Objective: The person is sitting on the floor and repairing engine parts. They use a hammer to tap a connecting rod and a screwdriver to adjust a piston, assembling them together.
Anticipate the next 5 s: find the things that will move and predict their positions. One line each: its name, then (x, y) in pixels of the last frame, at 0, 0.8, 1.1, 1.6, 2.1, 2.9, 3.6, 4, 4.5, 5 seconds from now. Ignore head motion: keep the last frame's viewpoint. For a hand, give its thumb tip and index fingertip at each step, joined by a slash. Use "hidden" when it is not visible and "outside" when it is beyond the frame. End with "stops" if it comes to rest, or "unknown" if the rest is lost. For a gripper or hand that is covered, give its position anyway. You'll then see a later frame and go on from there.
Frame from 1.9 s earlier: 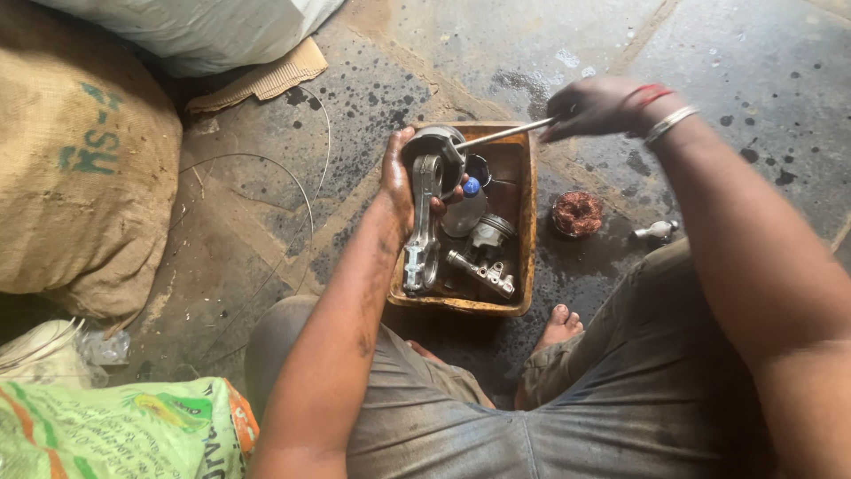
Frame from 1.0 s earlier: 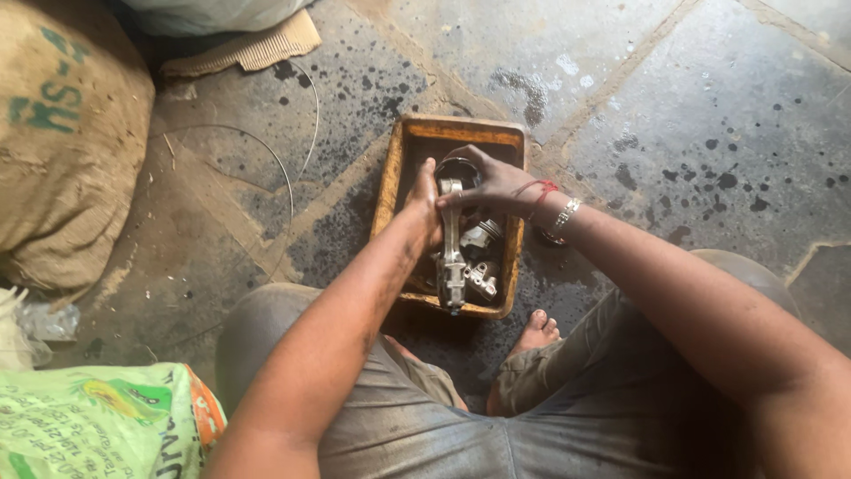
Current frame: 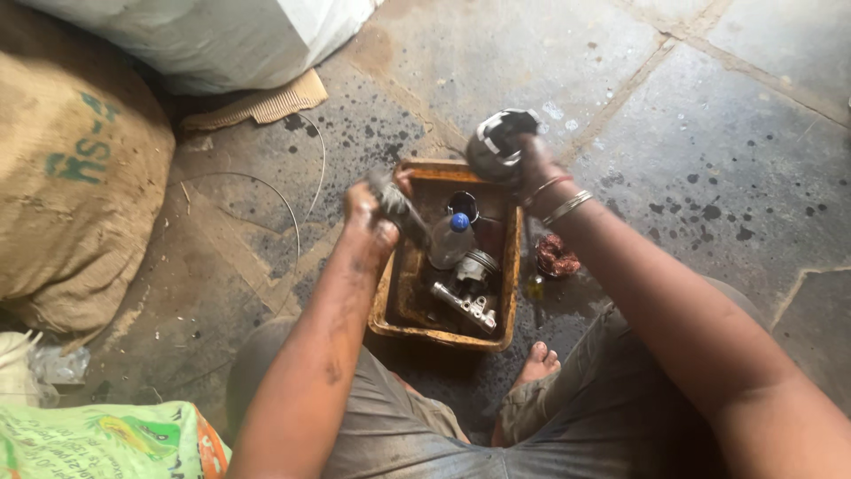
grey metal piston: (499, 146) (501, 154) (480, 146) (463, 142) (445, 157) (456, 166) (455, 163) (453, 159) (476, 173) (465, 147)
steel connecting rod: (403, 213) (450, 213) (439, 212) (429, 203) (415, 222) (428, 219) (436, 232) (442, 235) (477, 243) (483, 246)
long yellow-handled screwdriver: (529, 246) (535, 234) (537, 228) (542, 233) hidden hidden hidden (619, 120) (613, 19) outside
left hand: (400, 179)/(413, 188) (451, 181)/(468, 193) (446, 171)/(460, 183) (429, 166)/(440, 157) (400, 165)/(447, 184) (438, 179)/(457, 190) (414, 158)/(476, 168) (421, 165)/(472, 169) (433, 160)/(507, 166) (418, 178)/(485, 130)
right hand: (519, 137)/(502, 153) (508, 135)/(528, 132) (485, 141)/(500, 129) (478, 146)/(481, 116) (472, 186)/(459, 120) (483, 193)/(450, 133) (471, 189)/(442, 149) (504, 210)/(467, 100) (512, 131)/(431, 127) (564, 41)/(454, 65)

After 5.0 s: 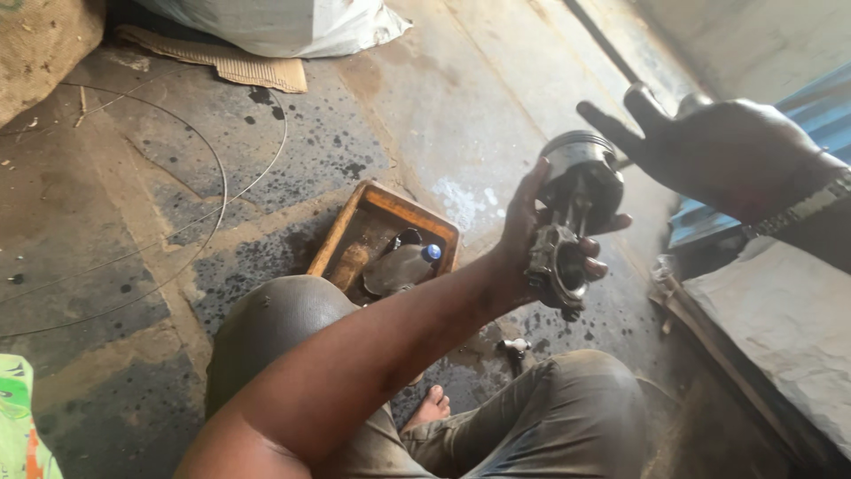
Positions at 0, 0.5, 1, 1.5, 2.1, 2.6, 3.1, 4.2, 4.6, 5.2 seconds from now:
grey metal piston: (581, 174) (560, 171) (570, 147) (573, 150) (545, 175) (549, 161) (567, 154) (542, 155) (503, 113) (524, 198)
steel connecting rod: (562, 253) (543, 253) (559, 234) (555, 243) (460, 228) (507, 234) (484, 234) (490, 243) (479, 218) (475, 246)
long yellow-handled screwdriver: (618, 60) (842, 90) (696, 109) (685, 131) (515, 153) (496, 174) (534, 166) (573, 181) (518, 133) (479, 186)
left hand: (543, 182)/(588, 169) (535, 164)/(584, 171) (523, 146)/(592, 162) (563, 161)/(598, 171) (537, 183)/(520, 164) (560, 202)/(552, 152) (563, 211)/(558, 133) (533, 198)/(537, 137) (504, 146)/(510, 119) (519, 237)/(523, 176)
right hand: (657, 135)/(580, 117) (641, 178)/(560, 147) (747, 109)/(715, 61) outside (536, 220)/(536, 222) (577, 186)/(608, 166) (445, 247)/(459, 216) (455, 250)/(463, 223) (451, 252)/(464, 220) (511, 252)/(542, 164)

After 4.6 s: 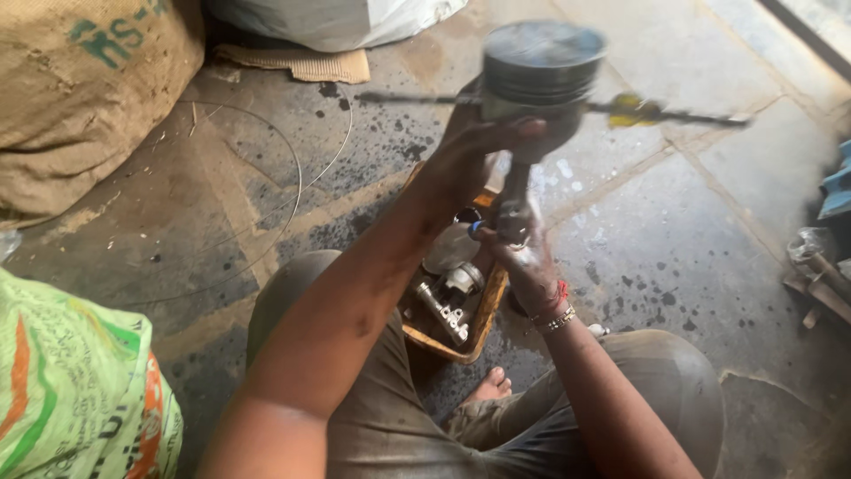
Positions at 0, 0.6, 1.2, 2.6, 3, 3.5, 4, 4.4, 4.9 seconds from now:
grey metal piston: (539, 85) (565, 178) (576, 201) (573, 213) (605, 201) (557, 130) (558, 133) (568, 153) (595, 172)
steel connecting rod: (515, 200) (515, 229) hidden (518, 233) (543, 249) (516, 219) (506, 221) (502, 223) (489, 243)
long yellow-handled screwdriver: (556, 106) (516, 165) (547, 173) (560, 212) (591, 213) (556, 153) (546, 149) (544, 154) (584, 187)
left hand: (534, 121)/(552, 91) (557, 221)/(571, 155) (514, 206)/(505, 166) (546, 264)/(536, 239) (577, 258)/(549, 263) (544, 180)/(535, 201) (537, 166)/(516, 202) (544, 200)/(539, 208) (551, 208)/(530, 191)
right hand: (486, 234)/(503, 202) (546, 236)/(584, 140) (541, 226)/(572, 171) (553, 227)/(560, 178) (606, 184)/(601, 155) (705, 167)/(660, 211) (674, 159)/(642, 209) (664, 159)/(633, 201) (584, 194)/(605, 130)

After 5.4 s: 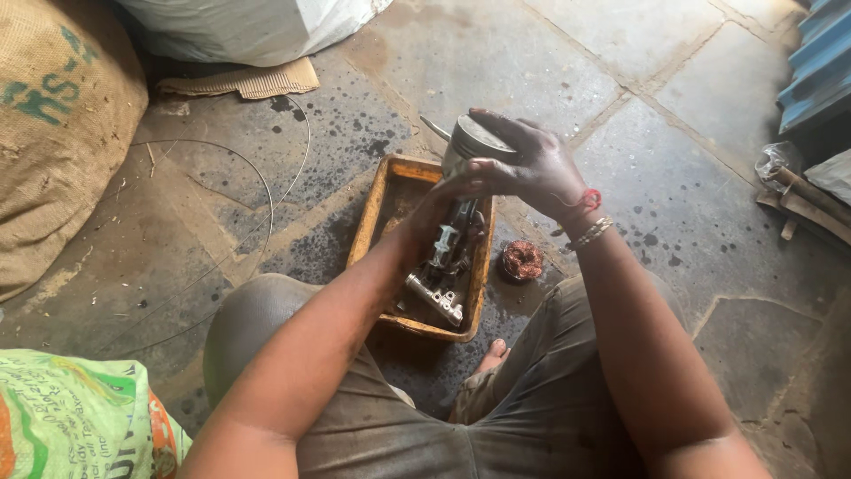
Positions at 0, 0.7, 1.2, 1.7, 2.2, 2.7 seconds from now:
grey metal piston: (479, 150) (405, 109) (494, 137) (532, 144) (490, 135) (469, 167)
steel connecting rod: (451, 234) (395, 189) (455, 179) (393, 188) (396, 242) (422, 224)
long yellow-handled screwdriver: (445, 134) (575, 134) (527, 145) (546, 186) (515, 147) (502, 176)
left hand: (473, 182)/(496, 172) (411, 130)/(421, 139) (479, 197)/(466, 157) (407, 184)/(392, 170) (394, 217)/(385, 217) (481, 193)/(470, 125)
right hand: (473, 173)/(478, 115) (543, 141)/(539, 145) (517, 126)/(511, 137) (564, 109)/(546, 125) (510, 107)/(500, 111) (484, 145)/(478, 148)

